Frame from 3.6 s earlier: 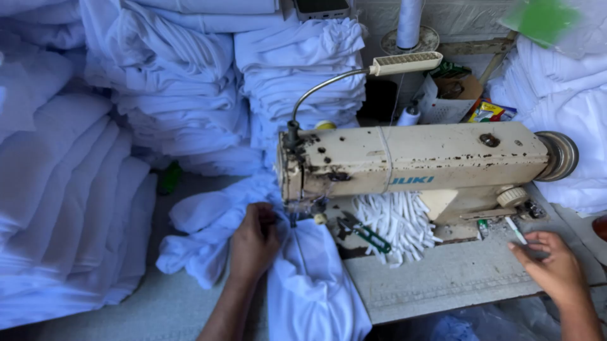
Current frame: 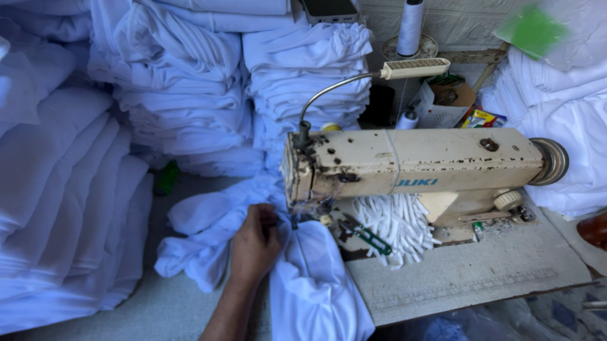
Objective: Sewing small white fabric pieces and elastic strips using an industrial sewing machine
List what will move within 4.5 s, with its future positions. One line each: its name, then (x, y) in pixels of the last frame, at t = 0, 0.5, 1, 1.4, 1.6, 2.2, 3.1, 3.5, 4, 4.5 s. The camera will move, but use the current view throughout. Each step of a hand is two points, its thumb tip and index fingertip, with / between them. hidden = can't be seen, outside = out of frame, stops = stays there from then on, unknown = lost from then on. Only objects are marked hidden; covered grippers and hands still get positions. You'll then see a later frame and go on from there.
white cigarette: hidden (503, 249) (505, 232) stops
white fabric piece: (316, 284) (316, 286) (320, 281) (316, 284) (307, 273) stops
white elastic strip: hidden hidden hidden hidden hidden (313, 292) (301, 327) (300, 330) (300, 300) (306, 265)
left hand: (271, 230)/(270, 210) (273, 232)/(272, 213) (275, 232)/(274, 213) (271, 241)/(274, 223) (259, 262)/(268, 245) (281, 319)/(298, 306) (241, 304)/(249, 299) (297, 307)/(301, 280) (304, 291)/(309, 277) (292, 243)/(293, 247)
right hand: outside/(477, 336) (496, 267)/(510, 259) (501, 237)/(510, 230) (361, 211)/(365, 205) (364, 205)/(369, 204) (343, 277)/(334, 274) (356, 275)/(351, 272) (299, 310)/(302, 301) (308, 283)/(305, 280) (306, 243)/(304, 243)

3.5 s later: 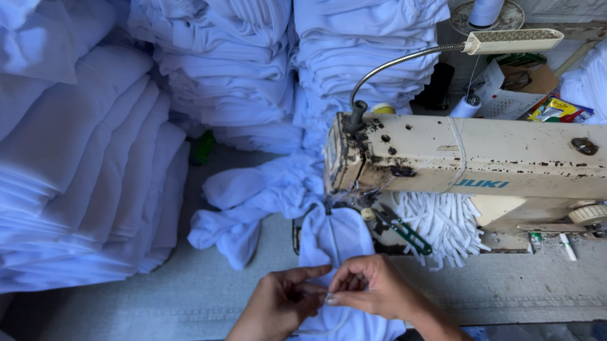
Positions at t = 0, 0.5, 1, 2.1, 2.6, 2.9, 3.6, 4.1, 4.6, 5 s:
white fabric piece: (340, 260) (340, 260) (340, 260) (343, 271) (340, 268) (349, 275) (367, 280) (315, 264) (311, 269) (315, 289)
white elastic strip: (327, 322) (331, 294) (337, 254) (333, 245) (329, 230) hidden hidden hidden hidden hidden
green thread snips: (407, 233) (407, 233) (407, 233) (407, 233) (407, 233) (407, 233) (407, 233) (396, 220) (350, 216) (410, 240)
left hand: (326, 299)/(332, 270) (337, 285)/(342, 270) (324, 230)/(325, 234) (312, 239)/(328, 229) (313, 227)/(323, 217) (324, 243)/(338, 226) (361, 247)/(342, 211) (328, 239)/(328, 230) (326, 237)/(339, 228) (322, 282)/(327, 230)
right hand: (327, 302)/(332, 293) (341, 277)/(338, 273) (338, 230)/(336, 230) (356, 229)/(334, 225) (352, 221)/(335, 214) (388, 226)/(386, 215) (467, 236)/(474, 226) (406, 217)/(401, 211) (356, 224)/(357, 211) (369, 243)/(382, 201)

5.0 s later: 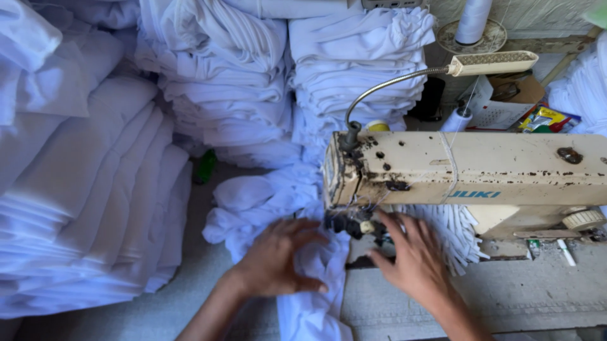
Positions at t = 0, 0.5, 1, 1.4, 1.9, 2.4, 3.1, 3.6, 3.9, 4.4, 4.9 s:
white fabric piece: (315, 298) (288, 268) (245, 282) (273, 293) (245, 288) (239, 280) (246, 276) (267, 288) (265, 283) (242, 276) (259, 288)
left hand: (323, 292)/(327, 241) (227, 305)/(252, 273) (318, 271)/(319, 258) outside/(348, 338) (317, 288)/(328, 273) (320, 260)/(327, 245) (344, 290)/(339, 281) (328, 340)/(347, 330) (335, 333)/(334, 330) (319, 269)/(331, 259) (288, 259)/(296, 245)
right hand: (368, 253)/(379, 211) (331, 311)/(331, 305) (344, 324)/(337, 321) (350, 326)/(352, 279) (334, 340)/(333, 337) (336, 292)/(331, 289) (323, 330)/(326, 319) (349, 315)/(351, 271) (353, 325)/(341, 323) (334, 308)/(329, 301) (329, 271)/(320, 254)

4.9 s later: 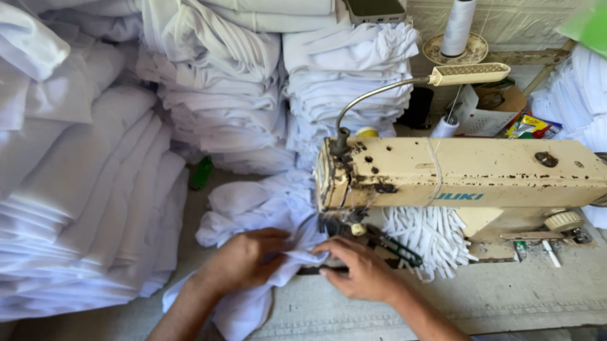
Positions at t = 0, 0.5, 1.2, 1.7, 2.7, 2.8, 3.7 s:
white fabric piece: (254, 289) (245, 278) (247, 280) (236, 271) (249, 277) (246, 272) (252, 276)
left hand: (282, 260)/(291, 247) (332, 301)/(318, 301) (318, 295)/(322, 282) (316, 254)/(312, 253) (312, 283)/(326, 268) (314, 272)/(327, 256) (317, 288)/(327, 274)
right hand: (323, 272)/(314, 255) (341, 323)/(345, 332) (328, 337)/(331, 334) (328, 274)/(325, 273) (330, 328)/(328, 321) (331, 309)/(326, 302) (333, 323)/(328, 316)

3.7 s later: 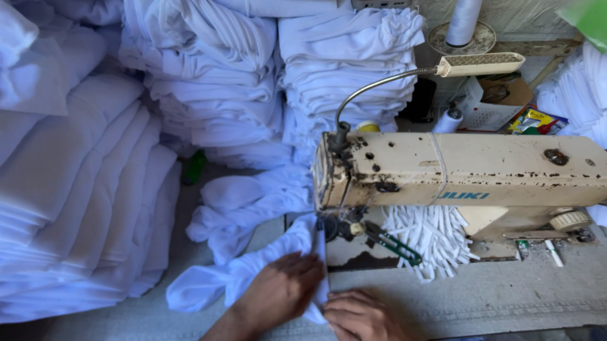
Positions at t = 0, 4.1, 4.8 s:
white fabric piece: (247, 275) (220, 261) (220, 261)
white fabric piece: hidden outside (336, 313)
left hand: (314, 288)/(325, 273) outside/(224, 313) (309, 259)/(313, 255)
right hand: (330, 324)/(325, 317) outside (342, 256)/(354, 266)

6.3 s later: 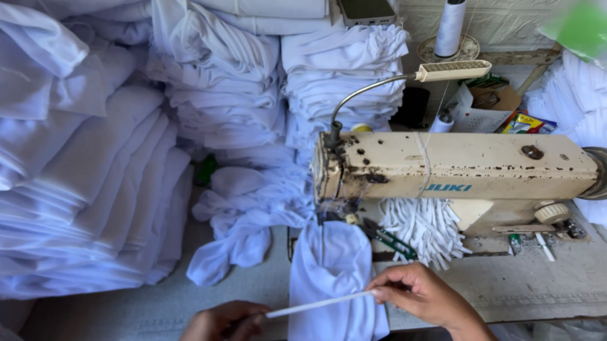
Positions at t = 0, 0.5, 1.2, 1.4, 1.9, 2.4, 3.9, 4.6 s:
white fabric piece: (336, 279) (336, 279) (336, 279) (336, 279) (336, 279) (336, 279) (329, 269) (349, 272)
white elastic strip: (321, 303) (295, 269) (323, 324) (323, 319) (317, 309) (330, 259) (323, 242) hidden
left hand: (263, 319)/(271, 314) (207, 284)/(216, 271) (323, 296)/(328, 272) (323, 290)/(329, 271) (323, 280)/(331, 262) (319, 230)/(322, 229) (309, 236)/(316, 228) (348, 247)/(333, 220)
right hand: (373, 296)/(364, 295) (383, 266)/(380, 259) (326, 298)/(329, 293) (324, 296)/(330, 290) (329, 280)/(324, 273) (332, 233)/(329, 236) (341, 233)/(331, 225) (504, 234)/(498, 231)

